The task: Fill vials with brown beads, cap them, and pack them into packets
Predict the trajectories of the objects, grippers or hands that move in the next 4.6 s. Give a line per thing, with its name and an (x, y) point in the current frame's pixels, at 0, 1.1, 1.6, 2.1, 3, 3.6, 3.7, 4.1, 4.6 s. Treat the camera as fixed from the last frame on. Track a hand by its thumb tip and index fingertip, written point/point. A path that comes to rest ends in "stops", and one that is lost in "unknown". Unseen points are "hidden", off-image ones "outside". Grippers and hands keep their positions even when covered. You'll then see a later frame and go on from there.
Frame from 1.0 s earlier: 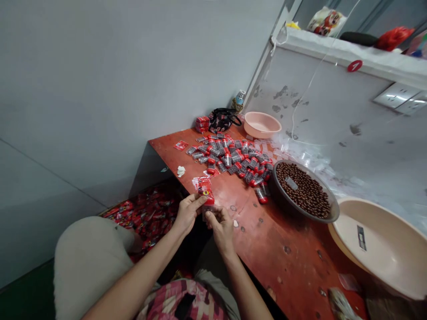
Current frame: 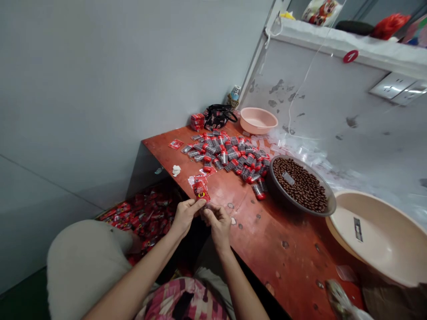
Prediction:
red printed packet: hidden (200, 183) (201, 182) (198, 191) (178, 189) (197, 190) (199, 191) (203, 190) (204, 190)
red-capped vial of brown beads: (210, 169) (210, 169) (210, 169) (210, 169) (219, 170) (203, 206) stops
left hand: (204, 201)/(204, 206) (180, 205)/(183, 204) (201, 188)/(206, 184) (196, 193)/(197, 192) (178, 191)/(178, 192) (198, 193)/(199, 195) (199, 194)/(200, 195) (204, 198)/(207, 202) (207, 199)/(208, 206)
right hand: (208, 211)/(208, 207) (211, 206)/(212, 205) (212, 195)/(212, 195) (202, 185)/(203, 181) (213, 178)/(210, 172) (203, 210)/(202, 208) (204, 209)/(203, 208) (207, 208)/(205, 210) (209, 205)/(206, 211)

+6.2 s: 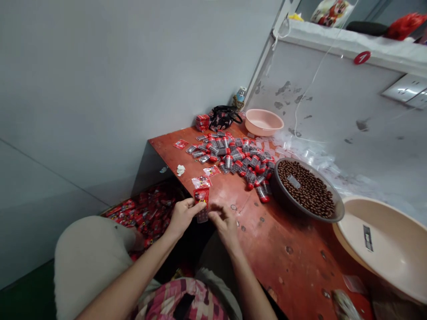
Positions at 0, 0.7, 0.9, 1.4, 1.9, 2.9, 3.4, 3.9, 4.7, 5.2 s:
red printed packet: (202, 198) (202, 207) (206, 208) (200, 191) (201, 192) (165, 203) hidden hidden hidden hidden
red printed packet: hidden hidden hidden hidden hidden (203, 182) (203, 180) (206, 189) (199, 194) (201, 189)
red-capped vial of brown beads: hidden hidden hidden (250, 181) (250, 181) (250, 181) (250, 181) (250, 181) (252, 181) (212, 205)
left hand: (205, 205)/(204, 209) (206, 213)/(201, 219) (208, 214)/(206, 219) (200, 196)/(203, 200) (204, 197)/(207, 199) (177, 208)/(181, 208) (201, 185)/(205, 182) (204, 194)/(205, 189) (200, 193)/(200, 195) (200, 190)/(201, 192)
right hand: (212, 210)/(213, 204) (207, 198)/(206, 200) (213, 194)/(211, 199) (206, 214)/(205, 211) (208, 213)/(207, 215) (205, 206)/(207, 206) (208, 205)/(207, 209) (211, 188)/(214, 180) (255, 185)/(254, 184) (215, 209)/(214, 209)

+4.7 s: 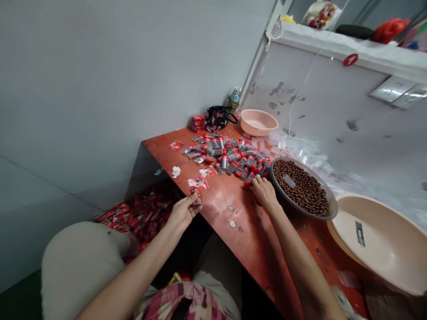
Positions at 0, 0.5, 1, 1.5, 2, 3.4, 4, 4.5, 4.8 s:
red printed packet: (195, 196) (197, 192) (202, 192) (208, 194) (206, 194) (195, 205) hidden hidden hidden
red-capped vial of brown beads: (249, 181) (209, 207) (209, 208) (209, 211) (208, 209) (201, 216) hidden hidden hidden
red printed packet: hidden hidden hidden hidden hidden hidden (200, 183) (204, 185) (194, 190)
left hand: (196, 195)/(197, 197) (197, 193)/(197, 194) (205, 196)/(205, 198) (210, 201)/(210, 208) (209, 201)/(210, 206) (198, 213)/(199, 214) (197, 189)/(199, 184) (198, 191)/(200, 183) (189, 190)/(191, 193)
right hand: (252, 186)/(250, 185) (211, 212)/(210, 212) (211, 211)/(211, 210) (214, 210)/(212, 211) (211, 212)/(211, 211) (204, 212)/(207, 211) (206, 211)/(206, 214) (206, 184)/(210, 179) (196, 184)/(201, 177)

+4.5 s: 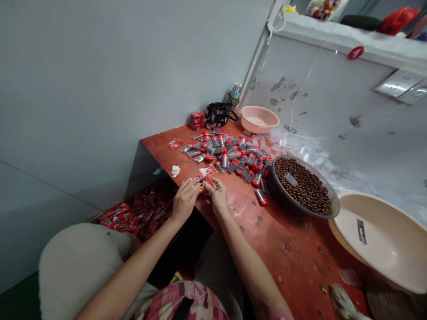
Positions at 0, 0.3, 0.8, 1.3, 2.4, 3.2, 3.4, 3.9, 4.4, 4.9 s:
red printed packet: (205, 184) (194, 189) (197, 194) (209, 205) (201, 202) (210, 199) (210, 199) (209, 196) (212, 203) (210, 202)
red-capped vial of brown beads: (261, 197) (261, 197) (261, 197) hidden (234, 212) (214, 215) (214, 215) (213, 212) (209, 217) (205, 222)
left hand: (199, 191)/(200, 182) (189, 190)/(191, 193) (196, 197)/(197, 198) (210, 208)/(209, 210) (199, 201)/(199, 202) (212, 206)/(212, 205) (212, 206)/(214, 208) (213, 206)/(213, 211) unknown
right hand: (206, 183)/(210, 178) (197, 183)/(201, 176) (202, 186)/(203, 180) (254, 198)/(247, 189) (237, 217)/(235, 218) (213, 221)/(214, 220) (214, 220)/(214, 221) (213, 217)/(212, 216) (220, 208)/(219, 206) (222, 200)/(224, 193)

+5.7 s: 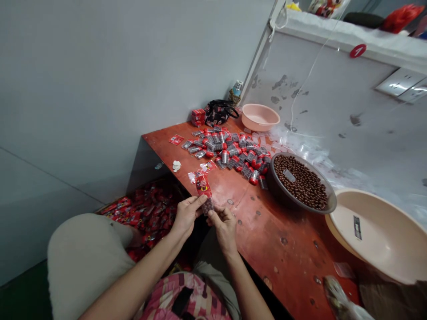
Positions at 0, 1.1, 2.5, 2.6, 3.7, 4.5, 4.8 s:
red printed packet: hidden hidden (200, 177) (200, 176) (201, 189) stops
red-capped vial of brown beads: (254, 177) (254, 177) (254, 177) (254, 177) (254, 179) (206, 206) (207, 206)
left hand: (205, 197)/(207, 200) (207, 197)/(207, 201) (199, 181)/(202, 177) (199, 181)/(202, 178) (199, 190)/(199, 190) (201, 191)/(201, 193) (204, 191)/(203, 196)
right hand: (212, 212)/(212, 209) (212, 216)/(212, 213) (209, 199)/(208, 200) (212, 187)/(212, 186) (255, 180)/(251, 179) (208, 211)/(206, 209) (208, 209)/(206, 209)

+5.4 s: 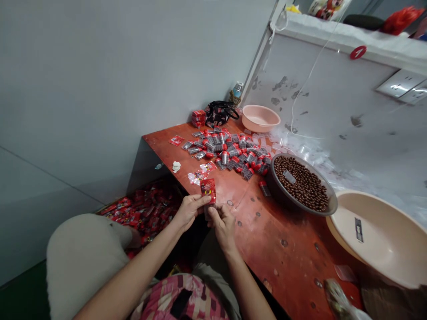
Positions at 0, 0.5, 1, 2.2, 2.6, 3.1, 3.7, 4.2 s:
left hand: (209, 199)/(211, 202) (209, 198)/(210, 202) (207, 198)/(208, 204) (206, 198)/(208, 204) (208, 202)/(210, 207) (206, 201)/(207, 205) (203, 206)/(205, 203) (203, 206)/(206, 207)

